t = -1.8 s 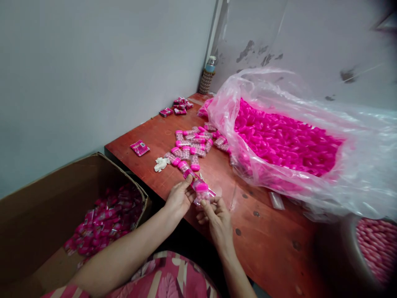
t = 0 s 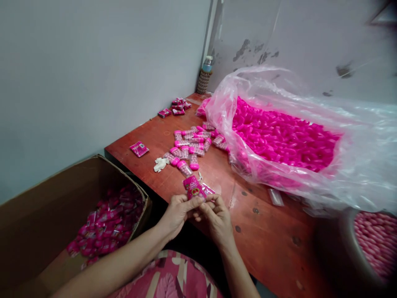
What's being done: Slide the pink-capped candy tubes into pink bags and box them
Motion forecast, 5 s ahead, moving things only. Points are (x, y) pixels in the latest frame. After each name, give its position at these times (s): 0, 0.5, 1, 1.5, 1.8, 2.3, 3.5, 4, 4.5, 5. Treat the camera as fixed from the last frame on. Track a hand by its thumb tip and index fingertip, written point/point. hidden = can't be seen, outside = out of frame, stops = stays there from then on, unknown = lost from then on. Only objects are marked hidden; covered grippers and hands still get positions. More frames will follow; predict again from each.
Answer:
pink-capped candy tube: (184, 168) (184, 168) (184, 168) (184, 168) (184, 168) (182, 170) (194, 195) (197, 195) (196, 197) (194, 197)
small pink printed bag: hidden (205, 196) (210, 195) (201, 195) (187, 196) (173, 186) (189, 181) (194, 180) (190, 182) (191, 186)
left hand: (201, 199)/(203, 204) (202, 201)/(202, 185) (205, 197)/(211, 192) (201, 192)/(203, 197) (187, 191)/(188, 198) (171, 183)/(173, 186) (191, 182)/(191, 185) (198, 187)/(198, 197) (195, 187)/(195, 194) (196, 192)/(196, 201)
right hand: (201, 203)/(205, 200) (219, 201)/(217, 199) (216, 197)/(220, 190) (204, 191)/(210, 184) (198, 174)/(198, 172) (181, 171)/(187, 170) (191, 201)/(191, 204) (196, 201)/(194, 204) (199, 203)/(198, 200) (197, 204)/(197, 205)

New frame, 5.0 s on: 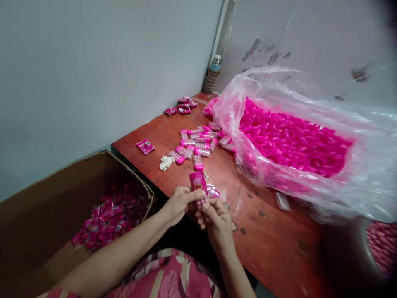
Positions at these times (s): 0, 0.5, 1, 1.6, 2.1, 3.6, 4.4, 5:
pink-capped candy tube: (201, 197) (159, 190) hidden hidden hidden hidden hidden hidden
small pink printed bag: (198, 185) (153, 185) hidden hidden hidden hidden hidden hidden
pink-capped candy tube: (198, 163) (198, 163) (198, 163) (198, 163) (198, 163) (208, 193) stops
small pink printed bag: hidden hidden (211, 197) (215, 190) (192, 193) (203, 177) (206, 179) (207, 181)
left hand: (204, 192)/(203, 201) (155, 186)/(164, 190) (211, 201)/(215, 191) (212, 196)/(212, 181) (195, 191)/(193, 198) (205, 178)/(204, 186) (212, 183)/(210, 190) (214, 188)/(213, 197)
right hand: (204, 204)/(204, 205) (201, 195)/(203, 199) (227, 200)/(224, 206) (221, 191)/(224, 185) (204, 165)/(194, 158) (210, 197)/(206, 197) (211, 194)/(206, 199) (211, 197)/(206, 202)

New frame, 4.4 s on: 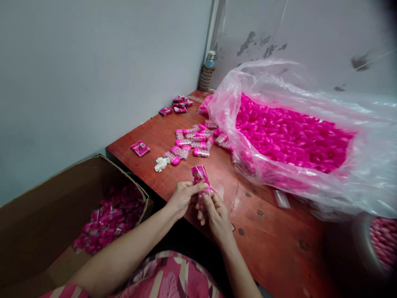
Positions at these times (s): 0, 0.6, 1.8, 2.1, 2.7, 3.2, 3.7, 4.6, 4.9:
pink-capped candy tube: (204, 194) (205, 197) (202, 200) (145, 187) hidden hidden hidden hidden hidden
small pink printed bag: (201, 180) (201, 182) (199, 192) (142, 185) hidden hidden hidden hidden hidden
pink-capped candy tube: (172, 158) (172, 158) (172, 158) (172, 158) (172, 158) (172, 158) (172, 158) (178, 161) (172, 181)
small pink printed bag: hidden hidden hidden hidden (207, 197) (200, 194) (174, 196) (154, 175) (158, 174)
left hand: (206, 184)/(205, 192) (207, 190)/(207, 199) (211, 203)/(207, 213) (146, 192)/(165, 187) (203, 198)/(208, 192) (198, 189)/(201, 197) (177, 190)/(177, 199) (152, 170)/(155, 173) (156, 169)/(158, 172)
right hand: (205, 196)/(202, 201) (205, 199)/(202, 204) (206, 202)/(212, 205) (215, 199)/(216, 201) (222, 200)/(221, 202) (206, 189)/(213, 181) (180, 160)/(173, 154) (173, 165)/(179, 165) (165, 187)/(169, 190)

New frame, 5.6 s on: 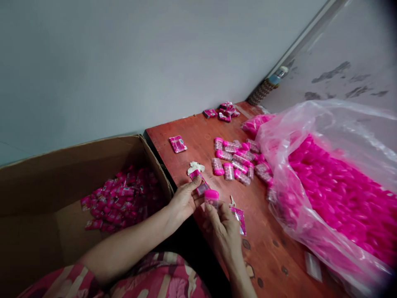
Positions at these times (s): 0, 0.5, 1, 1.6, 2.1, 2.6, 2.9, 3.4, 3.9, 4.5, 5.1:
pink-capped candy tube: (212, 199) (214, 196) (213, 197) (213, 199) (216, 203) (217, 205) (219, 206) (221, 208) (223, 208) (205, 198) hidden
small pink printed bag: (199, 184) (197, 183) (215, 197) (198, 180) (205, 185) (213, 189) (217, 191) (224, 193) (226, 197) (206, 194) hidden
stack of flat pink bags: (238, 220) (238, 220) (238, 220) (238, 220) (238, 220) (238, 220) (238, 220) (238, 220) (238, 220) (238, 220) (222, 214)
left hand: (200, 178)/(199, 180) (198, 178)/(198, 180) (215, 194)/(217, 200) (196, 177)/(197, 177) (204, 182)/(203, 183) (214, 188)/(212, 189) (223, 199)/(220, 202) (230, 204)/(225, 208) (234, 212)/(228, 218) (208, 204)/(211, 207) (205, 181)/(210, 174)
right hand: (209, 206)/(208, 208) (216, 202)/(219, 195) (218, 187)/(220, 181) (215, 203)/(219, 205) (217, 211)/(219, 212) (218, 215)/(220, 215) (220, 217)/(222, 217) (225, 218)/(224, 218) (227, 216)/(227, 218) (227, 220)/(228, 217) (227, 219)/(222, 205)

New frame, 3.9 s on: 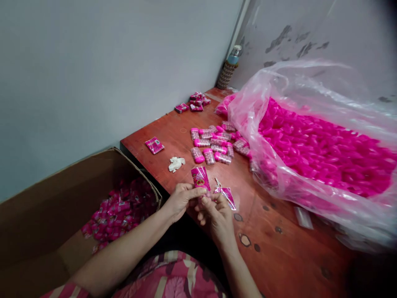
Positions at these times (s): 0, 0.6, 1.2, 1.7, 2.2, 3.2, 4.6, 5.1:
pink-capped candy tube: (202, 191) (182, 187) hidden hidden hidden hidden hidden hidden
small pink printed bag: (200, 180) (178, 183) hidden hidden hidden hidden hidden hidden
small pink printed bag: hidden hidden (202, 193) (202, 190) (190, 167) (205, 184) (211, 183) (201, 186)
stack of flat pink bags: (225, 198) (225, 198) (203, 197) (203, 194) stops
left hand: (206, 191)/(205, 198) (180, 191)/(185, 193) (181, 172)/(185, 164) (200, 174)/(202, 174) (187, 156)/(188, 156) (178, 162)/(178, 162) (192, 245)/(187, 234) (196, 193)/(199, 192)
right hand: (205, 197)/(208, 199) (203, 200)/(206, 197) (213, 201)/(205, 189) (218, 193)/(214, 186) (212, 198)/(202, 188) (211, 183)/(210, 183) (218, 184)/(215, 187) (210, 185)/(205, 186)

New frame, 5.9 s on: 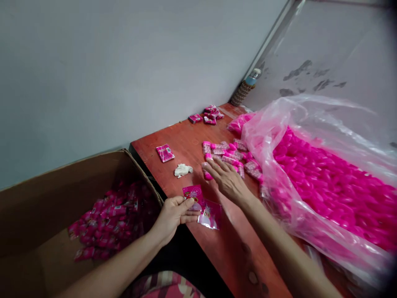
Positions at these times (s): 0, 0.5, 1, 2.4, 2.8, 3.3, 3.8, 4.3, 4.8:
pink-capped candy tube: (207, 172) (210, 177) (234, 212) (223, 222) (226, 220) (226, 221) (226, 225) (223, 228) (214, 224)
small pink printed bag: (194, 199) (184, 195) (199, 201) (224, 206) (227, 205) (229, 208) (228, 212) (226, 216) (214, 217)
left hand: (194, 199)/(196, 205) (185, 196)/(186, 201) (199, 204)/(200, 208) (226, 207)/(223, 216) (234, 219)/(230, 224) (239, 221)/(235, 231) (240, 229)/(233, 238) (235, 233)/(231, 246) (230, 239)/(224, 249)
right hand: (213, 178)/(203, 167) (214, 174)/(209, 171) (246, 218)/(245, 213) (228, 231)/(219, 233) (229, 233)/(222, 233) (230, 234)/(223, 234) (234, 234)/(224, 241) (232, 234)/(223, 241) (222, 233)/(224, 236)

